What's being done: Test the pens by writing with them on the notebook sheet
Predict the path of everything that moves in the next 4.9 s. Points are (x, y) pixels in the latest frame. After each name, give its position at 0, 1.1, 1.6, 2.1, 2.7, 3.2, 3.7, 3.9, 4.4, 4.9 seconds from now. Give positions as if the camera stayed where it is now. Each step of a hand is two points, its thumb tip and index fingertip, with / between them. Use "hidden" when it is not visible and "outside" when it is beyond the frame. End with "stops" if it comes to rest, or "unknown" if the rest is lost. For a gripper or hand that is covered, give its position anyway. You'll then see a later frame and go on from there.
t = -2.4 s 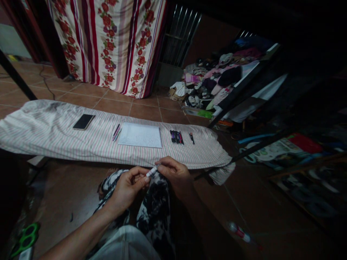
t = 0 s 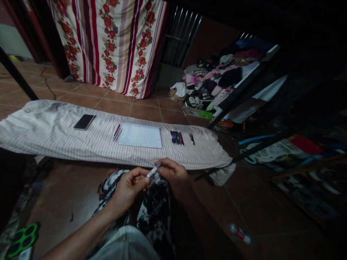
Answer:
white pen: (152, 172) (152, 172) (152, 171) (147, 166) (139, 160) (146, 142) (149, 124) (146, 121) (143, 126) (142, 125)
left hand: (154, 178)/(153, 177) (154, 178)/(153, 178) (154, 178)/(153, 178) (150, 171)/(149, 171) (141, 154)/(142, 152) (145, 138)/(146, 137) (139, 131)/(141, 129) (135, 134)/(138, 132) (134, 136)/(136, 135) (134, 136)/(136, 135)
right hand: (158, 168)/(155, 165) (158, 168)/(154, 165) (157, 167)/(154, 164) (155, 161)/(152, 154) (143, 166)/(136, 155) (144, 146)/(143, 141) (146, 120)/(145, 121) (143, 118)/(141, 119) (138, 124)/(139, 126) (137, 124)/(137, 125)

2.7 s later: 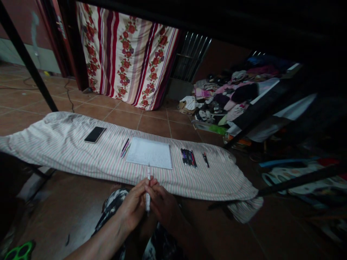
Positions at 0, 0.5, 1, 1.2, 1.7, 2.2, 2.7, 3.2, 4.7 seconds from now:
white pen: (148, 191) (153, 159) (154, 133) (152, 132) (150, 137) (149, 137) (150, 138) (150, 138) (208, 149)
left hand: (149, 182)/(151, 179) (155, 162)/(156, 162) (148, 149)/(150, 148) (143, 151)/(146, 150) (142, 153)/(144, 151) (142, 153)/(144, 151) (142, 153)/(144, 151) (142, 154)/(144, 151) (146, 153)/(145, 151)
right hand: (152, 199)/(145, 186) (154, 171)/(152, 165) (156, 139)/(155, 139) (152, 135)/(151, 136) (147, 140)/(147, 142) (146, 140)/(146, 141) (146, 141)/(146, 142) (146, 141)/(146, 142) (206, 157)/(210, 159)

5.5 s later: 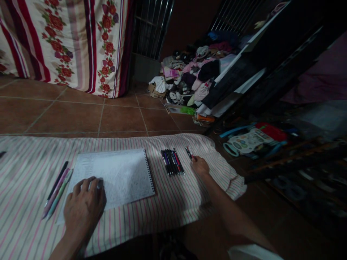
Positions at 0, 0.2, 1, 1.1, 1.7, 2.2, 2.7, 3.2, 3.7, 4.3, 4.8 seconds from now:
slim black pen barrel: (58, 180) (58, 180) (58, 180) (58, 180) (58, 180) (58, 180) (50, 179) (51, 179) (40, 169) (45, 177) (54, 175)
small metal pen tip cone: hidden hidden hidden hidden hidden hidden hidden hidden hidden (68, 179) (77, 177)
left hand: (102, 187)/(100, 180) (102, 187)/(100, 180) (100, 187)/(100, 181) (99, 186)/(100, 181) (51, 188)/(57, 184) (39, 192)/(45, 190) (33, 198)/(40, 193) (36, 200)/(41, 197) (39, 190)/(43, 191) (61, 182)/(62, 181) (72, 177)/(70, 178)

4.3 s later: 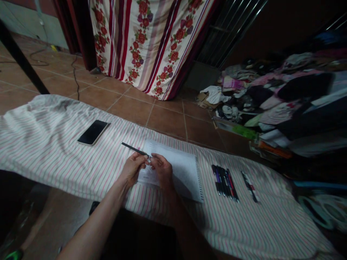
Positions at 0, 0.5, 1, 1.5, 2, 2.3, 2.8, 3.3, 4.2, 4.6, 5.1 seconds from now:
slim black pen barrel: (136, 149) (141, 150) (154, 153) (156, 160) (156, 160) (155, 159) (156, 160) (156, 160) (155, 160) (157, 161) (167, 167)
small metal pen tip cone: (150, 157) (156, 158) (168, 162) (174, 163) (175, 161) (174, 161) (176, 161) (176, 161) (183, 167) (185, 166) (188, 168)
left hand: (149, 157)/(146, 157) (155, 157)/(151, 157) (168, 162)/(165, 160) (173, 163)/(171, 162) (172, 161)/(169, 161) (171, 160)/(168, 160) (173, 161)/(169, 160) (172, 161)/(169, 160) (170, 161)/(167, 161) (172, 163)/(169, 163) (181, 171)/(179, 170)
right hand: (151, 159)/(151, 156) (151, 170)/(150, 166) (169, 162)/(168, 163) (176, 163)/(174, 165) (177, 163)/(176, 159) (175, 162)/(173, 160) (177, 162)/(176, 158) (177, 162)/(176, 159) (183, 169)/(182, 165) (185, 169)/(183, 166) (187, 174)/(183, 172)

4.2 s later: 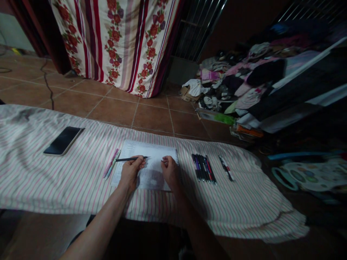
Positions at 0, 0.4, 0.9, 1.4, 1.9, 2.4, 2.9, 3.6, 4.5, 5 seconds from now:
slim black pen barrel: (131, 159) (134, 159) (145, 164) (144, 164) (143, 161) (141, 162) (144, 161) (145, 162) (142, 166) (137, 164)
thin pen ink refill: hidden hidden hidden hidden hidden hidden hidden hidden (154, 163) (161, 159)
left hand: (145, 157)/(143, 157) (148, 159)/(146, 159) (157, 165)/(155, 165) (158, 164)/(156, 162) (154, 163)/(152, 163) (153, 164)/(151, 159) (147, 161)/(144, 161) (139, 157)/(136, 150) (141, 169)/(144, 165) (133, 167)/(136, 164)
right hand: (163, 162)/(162, 159) (164, 163)/(163, 160) (163, 167)/(162, 166) (161, 165)/(160, 163) (159, 164)/(159, 162) (156, 162)/(156, 159) (157, 161)/(156, 160) (156, 161)/(155, 159) (164, 159)/(162, 159) (169, 158)/(169, 158)

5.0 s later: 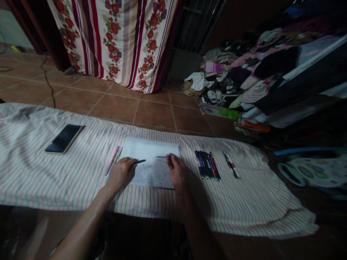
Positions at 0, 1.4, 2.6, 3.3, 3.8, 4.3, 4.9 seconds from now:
slim black pen barrel: (138, 162) (145, 166) (140, 162) (137, 160) (139, 164) (141, 170) (138, 168)
thin pen ink refill: (163, 157) (155, 164) (153, 167) (152, 166) (153, 167) (153, 168) (155, 169)
left hand: (134, 165)/(137, 162) (142, 169)/(147, 166) (140, 161)/(138, 162) (133, 159)/(134, 161) (137, 162)/(135, 164) (137, 170)/(137, 170) (130, 173)/(135, 171)
right hand: (171, 155)/(171, 155) (154, 168)/(153, 165) (154, 170)/(153, 167) (158, 169)/(154, 167) (156, 173)/(156, 168) (153, 176)/(152, 173) (159, 172)/(158, 169)

